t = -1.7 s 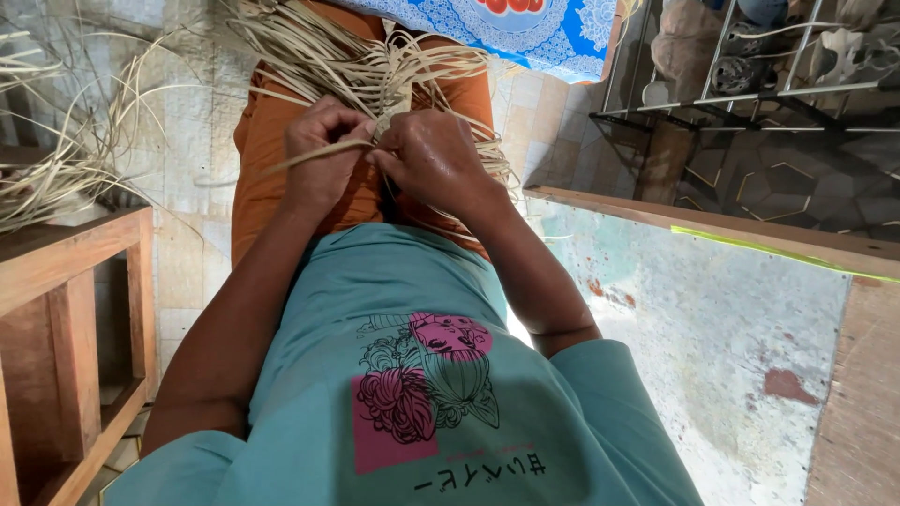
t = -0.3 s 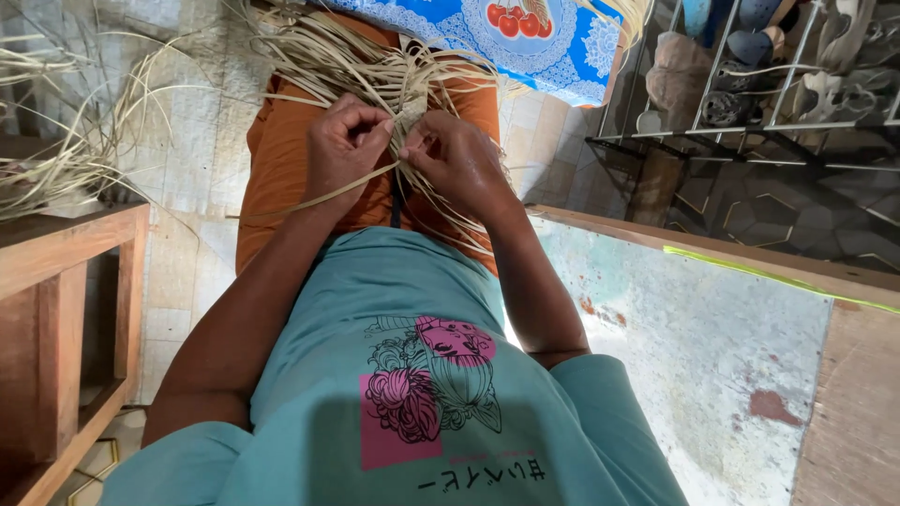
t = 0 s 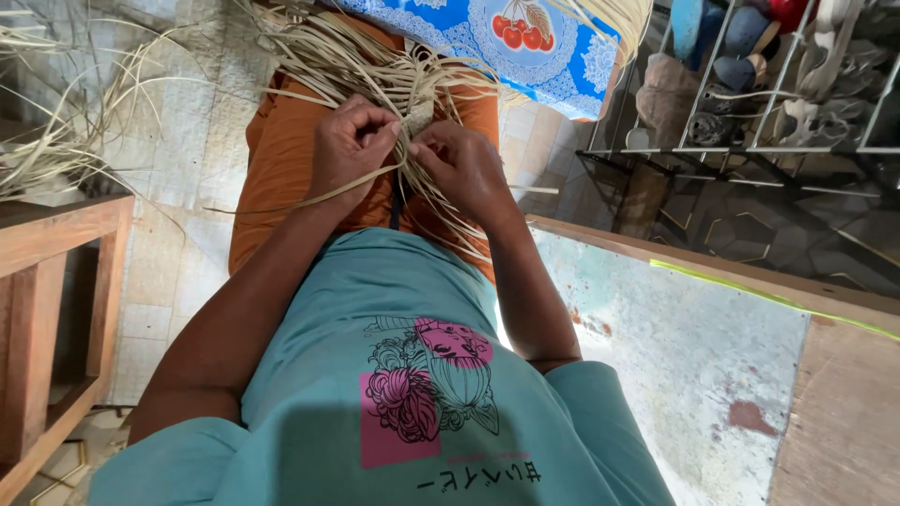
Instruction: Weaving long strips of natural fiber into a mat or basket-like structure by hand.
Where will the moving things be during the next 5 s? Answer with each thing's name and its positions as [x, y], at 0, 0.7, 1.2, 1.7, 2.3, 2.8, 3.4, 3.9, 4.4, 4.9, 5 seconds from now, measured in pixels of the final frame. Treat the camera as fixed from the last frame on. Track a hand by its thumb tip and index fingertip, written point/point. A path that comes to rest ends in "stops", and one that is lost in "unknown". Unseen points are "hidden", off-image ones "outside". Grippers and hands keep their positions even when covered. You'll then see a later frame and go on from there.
left hand: [398, 121]/[399, 128] [397, 118]/[400, 121] [400, 124]/[403, 128] [394, 122]/[400, 125] [395, 124]/[397, 125] [395, 121]/[397, 138] [402, 131]/[399, 137] [403, 129]/[405, 139] [398, 129]/[396, 143] [403, 133]/[401, 142] [398, 130]/[390, 146]
right hand: [409, 145]/[415, 153] [408, 149]/[410, 153] [417, 155]/[407, 157] [397, 116]/[399, 125] [393, 105]/[391, 96] [407, 154]/[417, 151] [416, 157]/[414, 167] [396, 121]/[403, 134] [411, 117]/[408, 111] [405, 101]/[414, 111] [398, 94]/[418, 109]

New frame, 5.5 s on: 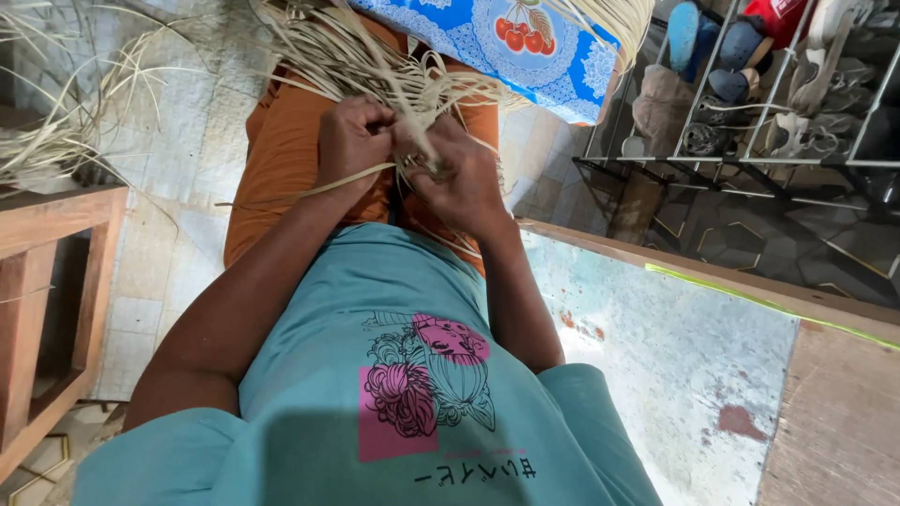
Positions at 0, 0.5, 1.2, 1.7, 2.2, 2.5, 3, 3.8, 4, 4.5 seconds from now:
partly woven bundle of pale fiber strips: [413, 112] [416, 108] [424, 106] [420, 102] [419, 107] [419, 110] [436, 115] [419, 109] [425, 96] [416, 115]
left hand: [402, 110]/[392, 119] [390, 53]/[384, 50] [365, 60]/[365, 76] [416, 103]/[401, 108] [423, 108]/[413, 107] [423, 104]/[411, 110] [426, 132]/[425, 108] [399, 121]/[403, 132] [355, 107]/[345, 143] [396, 121]/[393, 123]
right hand: [397, 168]/[406, 153] [412, 191]/[416, 185] [501, 186]/[579, 176] [416, 140]/[418, 136] [432, 109]/[412, 85] [418, 104]/[422, 95] [288, 169]/[280, 158] [435, 108]/[427, 114] [421, 115]/[454, 154] [401, 156]/[438, 186]

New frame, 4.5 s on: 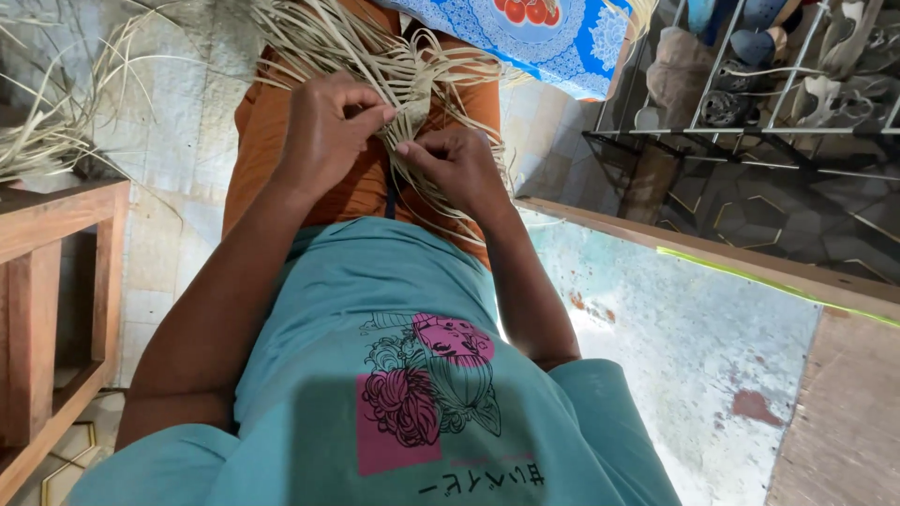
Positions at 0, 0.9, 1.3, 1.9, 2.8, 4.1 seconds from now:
partly woven bundle of pale fiber strips: [412, 101] [406, 104] [406, 103] [388, 96] [406, 108] [391, 102]
left hand: [391, 108]/[388, 110] [386, 120]/[383, 122] [386, 121]/[384, 115] [381, 123]/[385, 119] [388, 135]/[395, 131] [394, 121]/[392, 132]
right hand: [397, 145]/[438, 177] [400, 129]/[394, 143] [400, 129]/[394, 143] [369, 102]/[370, 99] [395, 150]/[400, 151] [385, 102]/[392, 125]

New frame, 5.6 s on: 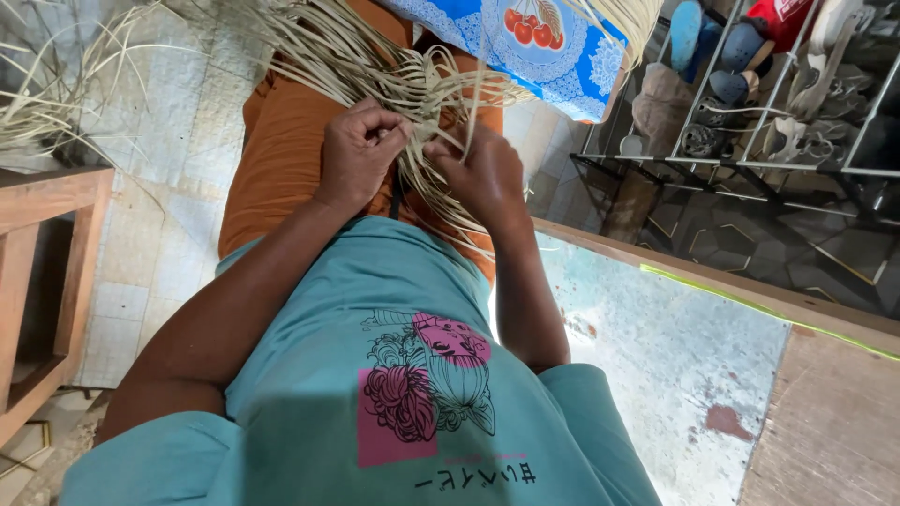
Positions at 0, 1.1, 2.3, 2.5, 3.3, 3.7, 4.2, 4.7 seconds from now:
right hand: [423, 149]/[440, 151] [427, 127]/[431, 109] [481, 136]/[550, 83] [488, 165]/[505, 149] [422, 196]/[439, 198] [418, 195]/[435, 205] [454, 155]/[451, 139] [422, 123]/[410, 96]

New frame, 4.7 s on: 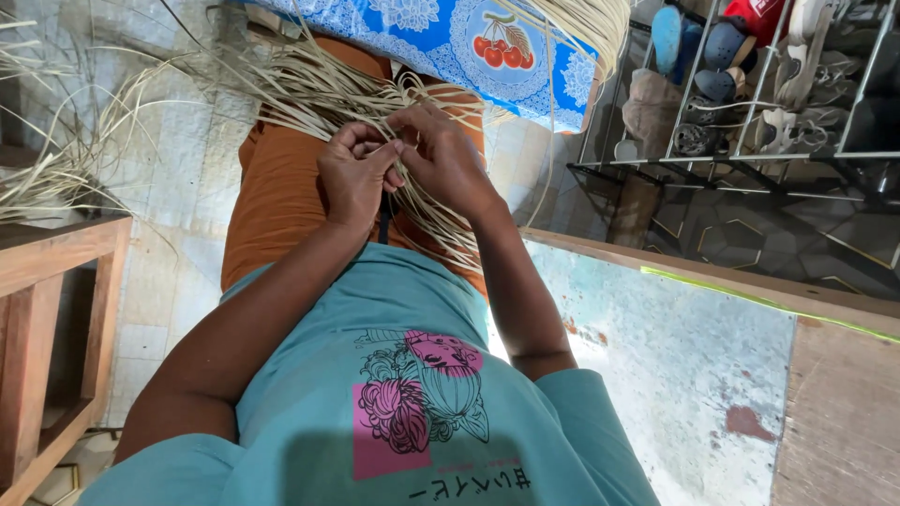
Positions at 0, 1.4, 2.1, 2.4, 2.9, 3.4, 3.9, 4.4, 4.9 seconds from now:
partly woven bundle of pale fiber strips: [399, 129] [402, 132] [396, 134] [396, 138] [396, 139] [376, 136] [373, 137] [389, 144] [392, 146]
left hand: [397, 140]/[389, 138] [362, 139]/[369, 133] [384, 150]/[378, 156] [381, 160]/[377, 160] [379, 164]/[375, 167] [375, 164]/[378, 162] [377, 161]/[377, 167] [374, 167]/[378, 165] [381, 162]/[383, 160]
right hand: [400, 148]/[387, 125] [410, 135]/[415, 154] [386, 175]/[409, 202] [384, 168]/[410, 204] [388, 170]/[389, 191] [371, 152]/[362, 145] [363, 154]/[365, 147] [384, 192]/[395, 191] [397, 181]/[402, 183]

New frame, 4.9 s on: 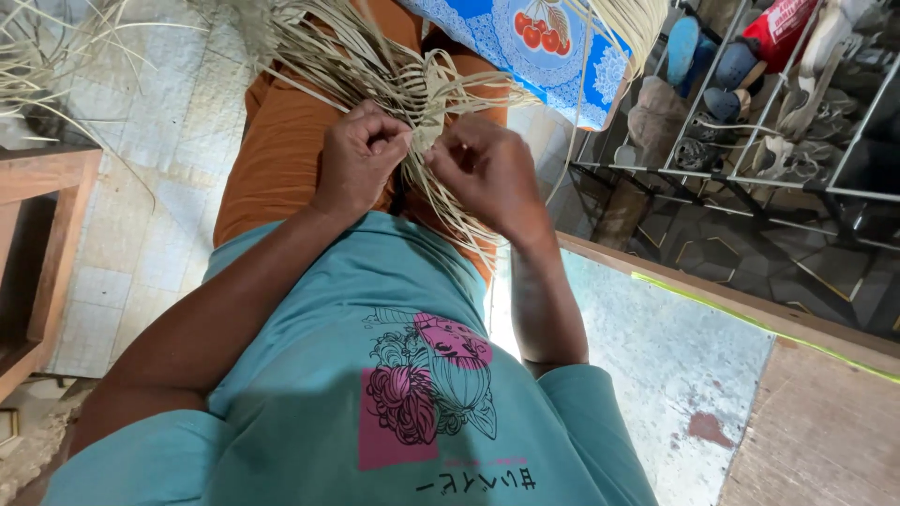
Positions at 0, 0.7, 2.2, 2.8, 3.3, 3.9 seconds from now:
partly woven bundle of pale fiber strips: [425, 118] [407, 103] [429, 120] [425, 119] [421, 120] [426, 114]
left hand: [407, 133]/[409, 131] [410, 131]/[402, 145] [415, 133]/[413, 143] [417, 127]/[419, 128] [422, 126]/[414, 140] [419, 118]/[413, 125]
right hand: [429, 156]/[433, 159] [408, 110]/[402, 130] [422, 157]/[434, 165] [433, 139]/[439, 129] [424, 120]/[424, 103] [422, 150]/[429, 119]

